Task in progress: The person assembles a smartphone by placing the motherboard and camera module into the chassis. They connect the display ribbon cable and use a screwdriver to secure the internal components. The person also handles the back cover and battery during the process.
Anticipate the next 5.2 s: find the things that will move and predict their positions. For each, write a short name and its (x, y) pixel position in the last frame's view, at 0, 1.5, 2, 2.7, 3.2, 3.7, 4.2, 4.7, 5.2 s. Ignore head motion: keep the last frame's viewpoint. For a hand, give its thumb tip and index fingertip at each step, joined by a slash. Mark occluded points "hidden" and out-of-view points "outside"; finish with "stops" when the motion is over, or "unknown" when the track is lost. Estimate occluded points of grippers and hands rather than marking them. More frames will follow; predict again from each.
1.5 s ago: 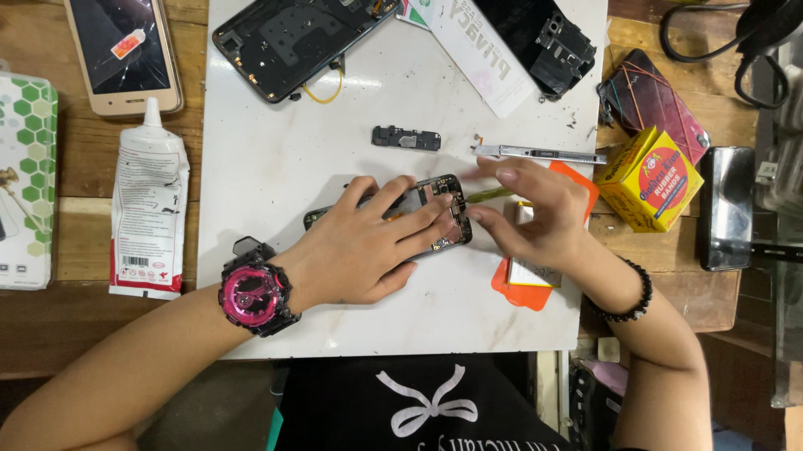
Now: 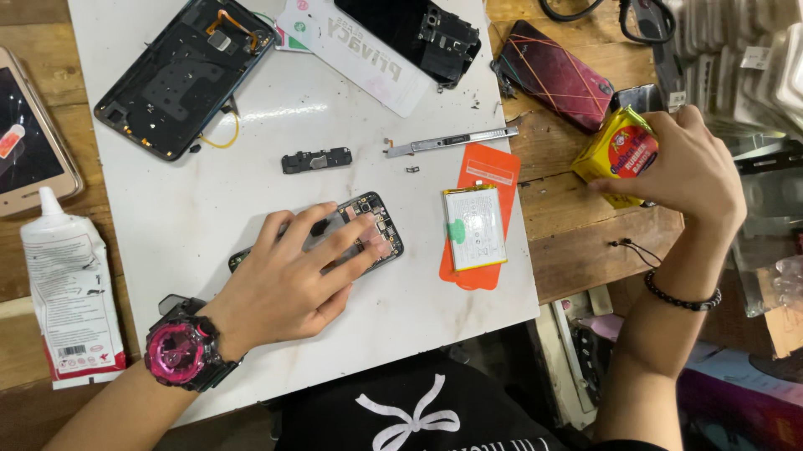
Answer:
green precision screwdriver: hidden (502, 133) (518, 151) (503, 130) (413, 140) (327, 159) (310, 148) (312, 147) (320, 129)
yellow rubber band box: (620, 155) (625, 176) stops
black phone back cover: (183, 78) (183, 78) (200, 105) (241, 142) (257, 148) (261, 152) (269, 159) stops
black phone rim frame: (186, 78) (186, 78) (203, 105) (242, 142) (255, 148) (257, 153) (265, 159) (267, 157) (279, 138)
silver utility knife: (452, 140) (453, 160) (446, 163) (357, 171) stops
open phone chassis with motherboard: (319, 248) (324, 270) stops
left hand: (344, 279)/(381, 243) (330, 273)/(343, 239) (200, 174)/(88, 82) (208, 224)/(150, 116) (219, 229)/(176, 129) (222, 231)/(177, 133) (227, 237)/(173, 132) (226, 232)/(142, 116) (232, 231)/(131, 114)
right hand: (596, 194)/(647, 124) (503, 145)/(504, 126) (511, 151)/(509, 140) (493, 129)/(494, 116) (391, 129)/(384, 108) (319, 191)/(253, 80) (312, 178)/(264, 94) (315, 177)/(261, 103) (326, 166)/(273, 97)

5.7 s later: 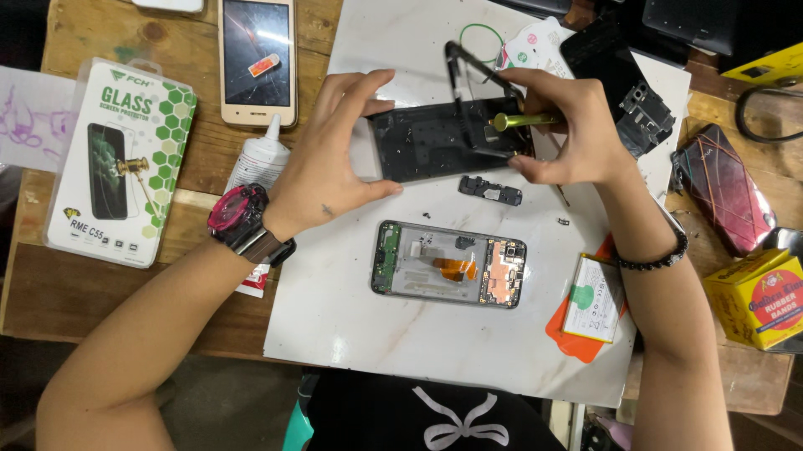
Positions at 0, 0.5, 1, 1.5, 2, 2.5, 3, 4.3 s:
green precision screwdriver: (524, 120) (557, 90) (579, 64) (602, 46) (566, 55) (502, 74) (543, 199) (601, 205)
black phone back cover: (442, 139) (445, 130) (446, 125) (446, 114) (436, 123) (420, 108) (423, 98) (431, 101)
black phone rim frame: (487, 103) (572, 75) (596, 64) (598, 54) (549, 70) (444, 57) (447, 70) (447, 70)
left hand: (398, 195)/(391, 75) (396, 189)/(390, 74) (396, 187)/(389, 76) (394, 182)/(385, 73) (392, 181)/(383, 75) (385, 166)/(371, 61) (376, 152)/(373, 71) (391, 165)/(398, 132)
right hand: (522, 161)/(507, 75) (563, 130)/(540, 59) (601, 101)/(554, 50) (637, 64)/(567, 44) (554, 98)/(564, 60) (494, 88)/(502, 68) (531, 194)/(521, 199) (596, 200)/(581, 209)

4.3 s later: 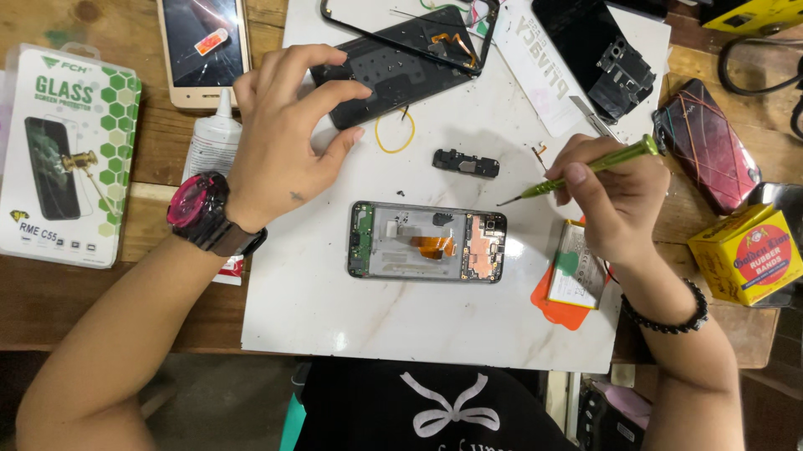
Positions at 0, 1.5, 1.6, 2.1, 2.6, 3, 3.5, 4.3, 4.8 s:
green precision screwdriver: (580, 172) (572, 189) (569, 189) (563, 187) (565, 190) (570, 220) (560, 246) (566, 198) (560, 200)
left hand: (360, 139)/(364, 102) (384, 167)/(392, 142) (383, 168)/(393, 142) (382, 169)/(395, 146) (379, 168)/(394, 146) (429, 241)/(436, 209) (455, 284)/(463, 253) (448, 261)/(450, 246) (449, 262)/(451, 244)
right hand: (574, 166)/(560, 176) (569, 184)/(556, 194) (565, 183)/(552, 193) (556, 184)/(543, 194) (561, 184)/(547, 193) (560, 222)/(545, 221) (553, 252)/(535, 242) (552, 194)/(547, 201) (550, 194)/(541, 198)

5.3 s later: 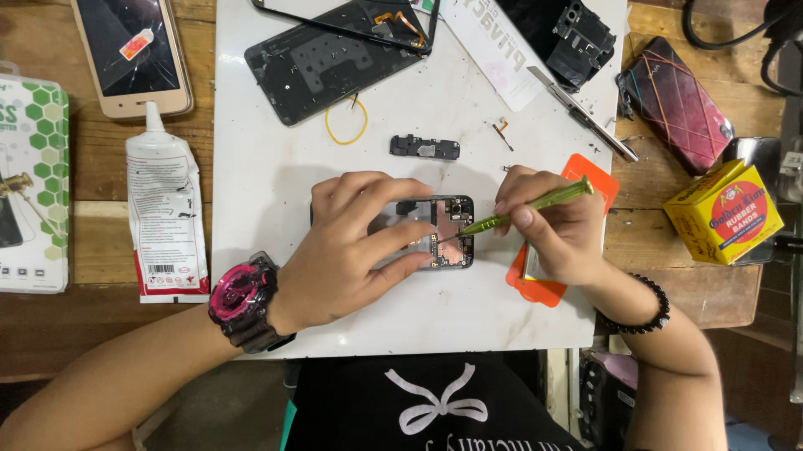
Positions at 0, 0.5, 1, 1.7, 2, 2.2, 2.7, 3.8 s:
green precision screwdriver: (521, 210) (519, 213) (531, 215) (521, 224) (519, 229) (532, 219) (513, 213) (515, 208)
left hand: (429, 267)/(427, 238) (432, 257)/(430, 238) (421, 256)/(422, 243) (424, 284)/(425, 269) (428, 272)/(434, 249) (425, 213)/(442, 198) (448, 185)/(477, 168) (451, 197)/(477, 176)
right hand: (519, 213)/(505, 211) (517, 215)/(502, 211) (533, 220)/(518, 210) (520, 237)/(513, 230) (525, 239)/(522, 222) (536, 226)/(533, 208) (518, 220)/(513, 197) (525, 217)/(521, 197)

